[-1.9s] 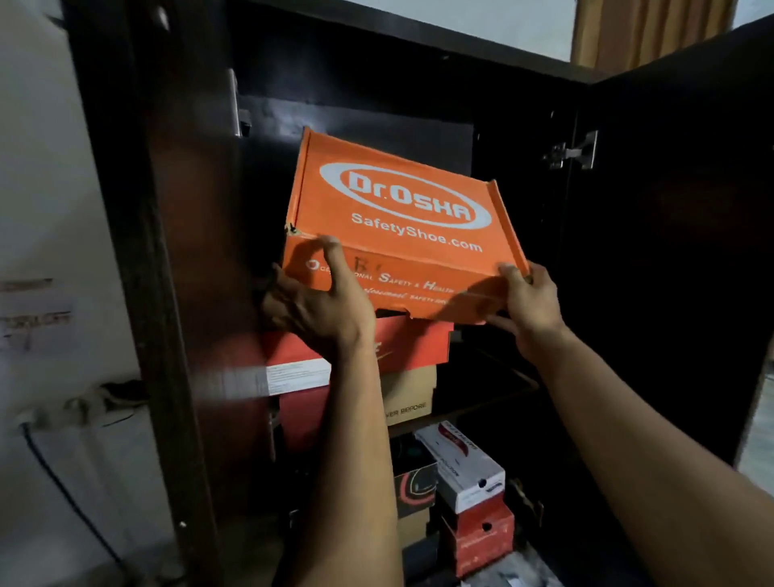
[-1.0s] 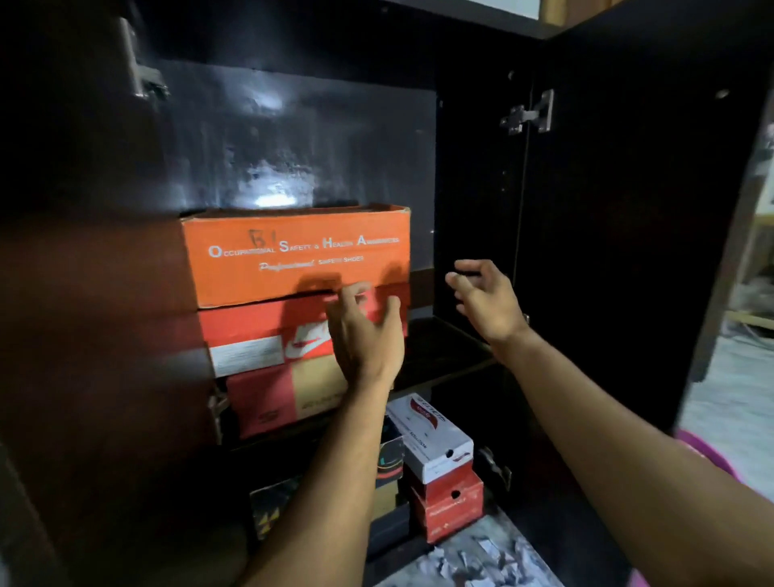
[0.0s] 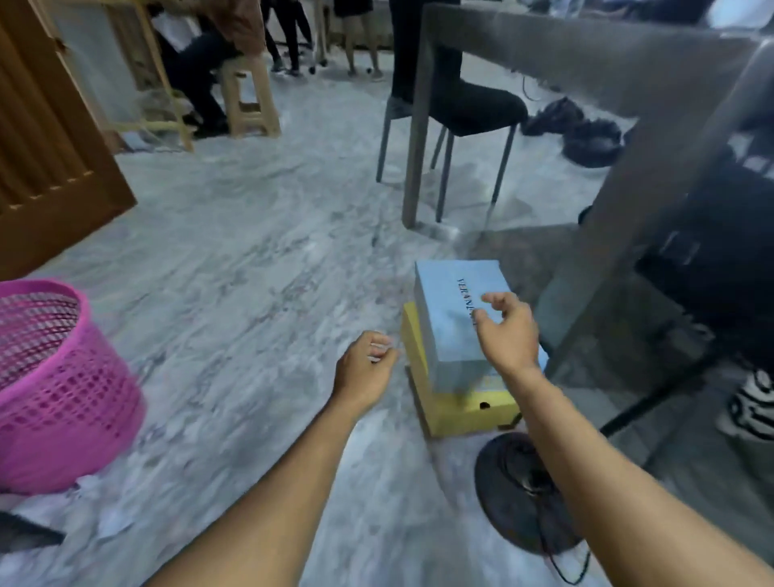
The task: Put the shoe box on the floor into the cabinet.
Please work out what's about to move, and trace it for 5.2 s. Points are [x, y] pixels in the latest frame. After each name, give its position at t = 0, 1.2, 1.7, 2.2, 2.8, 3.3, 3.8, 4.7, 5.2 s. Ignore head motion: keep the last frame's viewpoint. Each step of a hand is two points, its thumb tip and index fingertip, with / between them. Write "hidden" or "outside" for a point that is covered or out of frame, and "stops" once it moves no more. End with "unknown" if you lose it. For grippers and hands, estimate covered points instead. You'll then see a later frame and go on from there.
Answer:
light blue Veranevada shoe box: [466, 317] [193, 433] hidden hidden hidden hidden hidden hidden hidden
yellow Lace Lynelle shoe box: [460, 399] [460, 399] [460, 399] [460, 399] [460, 399] [460, 399] [460, 399] [425, 390] [223, 467]
left hand: [398, 353]/[393, 347] outside/[39, 405] unknown
right hand: [474, 312]/[479, 301] [215, 372]/[216, 352] outside unknown

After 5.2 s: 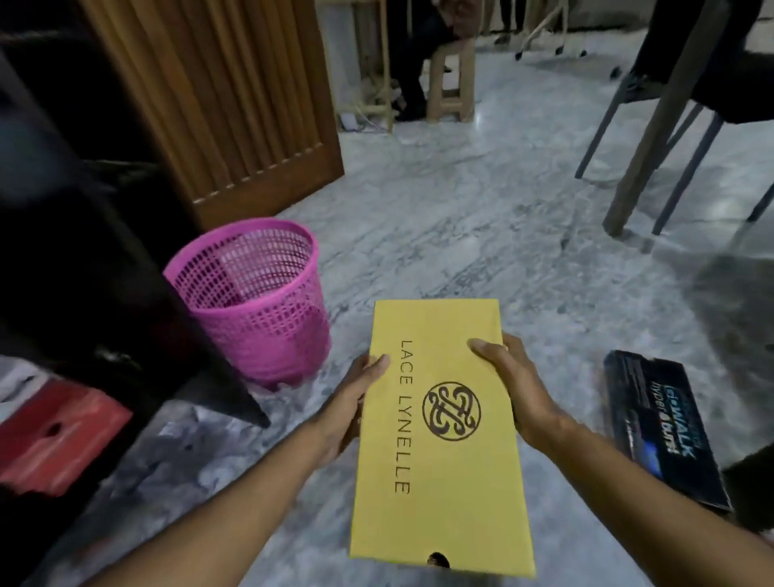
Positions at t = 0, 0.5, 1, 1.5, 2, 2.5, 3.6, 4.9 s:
yellow Lace Lynelle shoe box: [440, 430] outside outside outside outside outside stops
black Skechers shoe box: [665, 424] hidden hidden hidden hidden hidden [661, 427] [48, 399]
left hand: [390, 358]/[394, 356] outside/[3, 373] outside outside outside [162, 304]/[159, 288] [643, 463]/[617, 453] outside/[26, 313]
right hand: [471, 342]/[484, 333] [51, 366]/[102, 292] outside outside outside [220, 288]/[223, 295] [682, 489]/[690, 504] [93, 275]/[144, 222]

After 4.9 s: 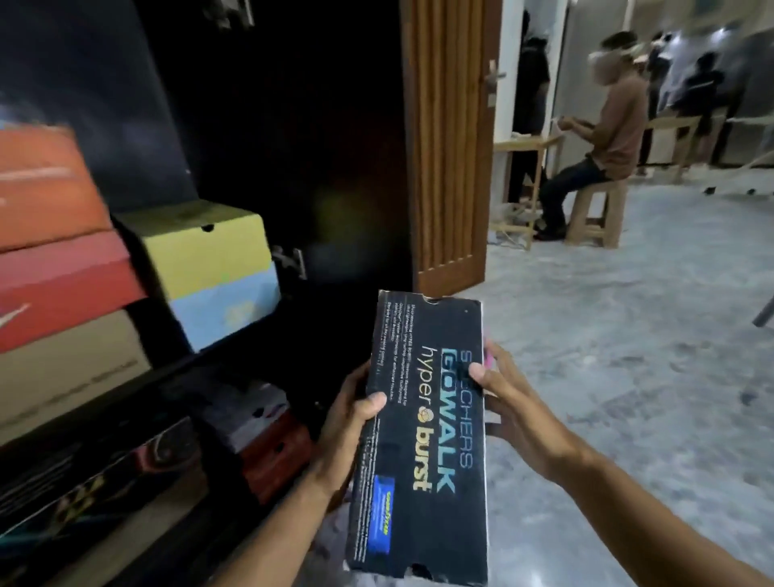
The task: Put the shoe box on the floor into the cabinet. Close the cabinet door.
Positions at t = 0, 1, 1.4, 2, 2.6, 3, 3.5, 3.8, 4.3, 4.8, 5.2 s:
black Skechers shoe box: [423, 436] [181, 160] [192, 176] [195, 166] [186, 165] [180, 160] [67, 58] hidden hidden hidden hidden
dark right cabinet door: [345, 182] [345, 182] [345, 182] [345, 182] [351, 139] [334, 138] [221, 154] [215, 149] [212, 149] [208, 162] [199, 174]
left hand: [385, 403]/[383, 374] [194, 195]/[173, 146] [180, 192]/[180, 146] [215, 236]/[181, 141] [218, 235]/[177, 145] [223, 206]/[168, 126] outside unknown
right hand: [471, 370]/[469, 337] [217, 134]/[214, 173] [210, 168]/[231, 190] [218, 181]/[237, 179] outside outside outside outside outside outside outside

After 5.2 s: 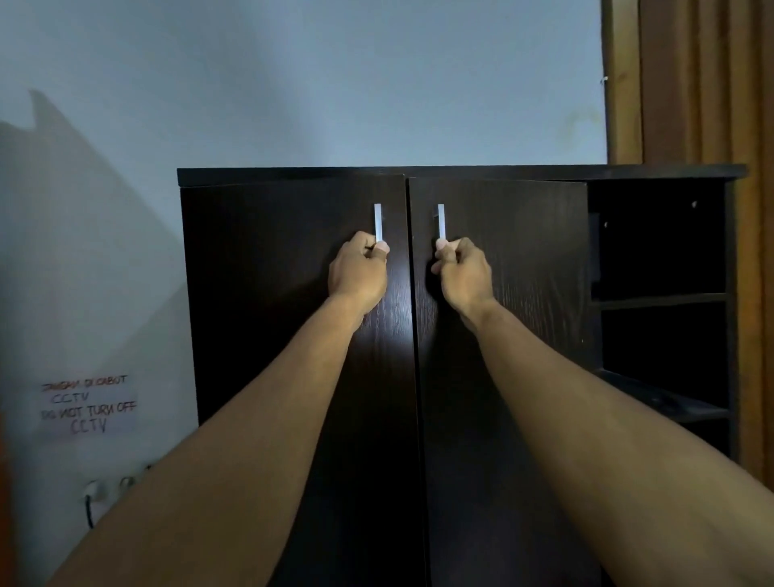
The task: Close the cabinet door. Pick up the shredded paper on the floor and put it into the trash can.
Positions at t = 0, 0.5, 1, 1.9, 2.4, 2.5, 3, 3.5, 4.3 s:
dark right cabinet door: [505, 381] [503, 378] outside stops
dark left cabinet door: [302, 381] [295, 376] outside stops
left hand: [379, 241]/[383, 251] [377, 247]/[377, 261] [374, 351]/[372, 337] outside outside outside outside outside outside
right hand: [443, 242]/[437, 256] [433, 250]/[428, 259] [422, 322]/[425, 306] outside outside outside outside outside outside

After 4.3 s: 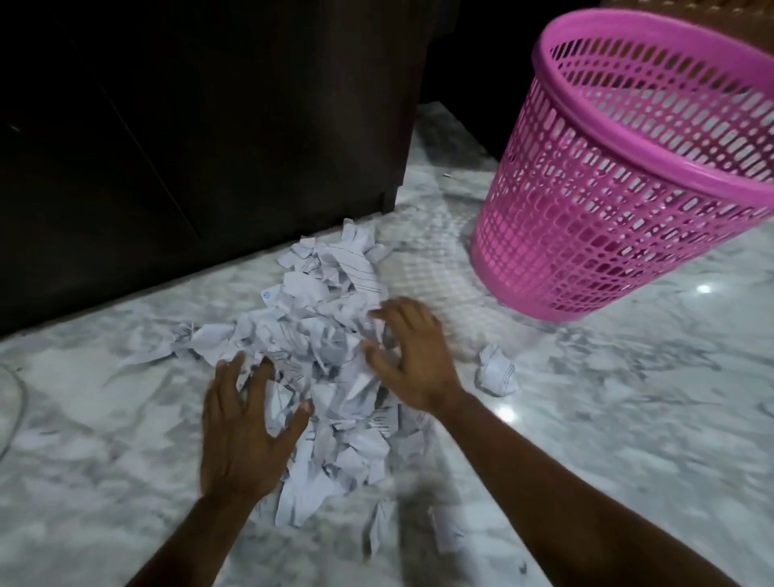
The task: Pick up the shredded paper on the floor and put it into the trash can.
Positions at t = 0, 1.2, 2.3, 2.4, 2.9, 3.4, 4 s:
large bunch of torn white paper: [333, 363] [337, 370] [325, 366] [327, 365] [380, 252] [691, 54] [541, 250]
left hand: [301, 404]/[264, 363] [264, 391]/[237, 358] [321, 400]/[309, 354] [322, 397]/[308, 359] [343, 290]/[341, 241] [755, 28]/outside [680, 89]/[703, 2]
right hand: [370, 342]/[373, 312] [385, 454]/[413, 366] [312, 387]/[323, 353] [306, 387]/[322, 359] [338, 273]/[363, 250] outside [694, 94]/[705, 77]

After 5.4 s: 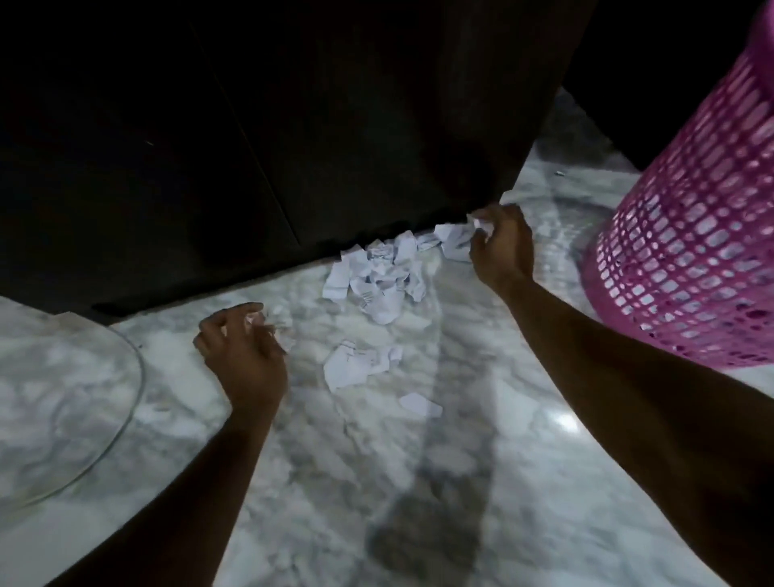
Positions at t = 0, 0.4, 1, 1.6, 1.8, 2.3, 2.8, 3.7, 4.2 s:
handful of torn white paper: [357, 288] [357, 316] [362, 352] [368, 375] [367, 374] [352, 385] [287, 361] [214, 568] [183, 488]
handful of torn white paper: [457, 238] [382, 284] [398, 329] [417, 365] [410, 367] [384, 371] [442, 418] [360, 443] [276, 502]
left hand: [256, 325]/[256, 311] [372, 302]/[346, 258] [375, 300]/[363, 261] [380, 429]/[379, 319] [384, 437]/[380, 323] [360, 379]/[360, 348] [307, 352]/[284, 363] [238, 556]/[208, 543] [189, 478]/[166, 496]
right hand: [479, 235]/[477, 223] [369, 284]/[377, 256] [386, 349]/[400, 278] [410, 469]/[409, 340] [403, 423]/[398, 303] [380, 366]/[380, 341] [435, 388]/[450, 382] [388, 390]/[404, 399] [339, 426]/[346, 445]

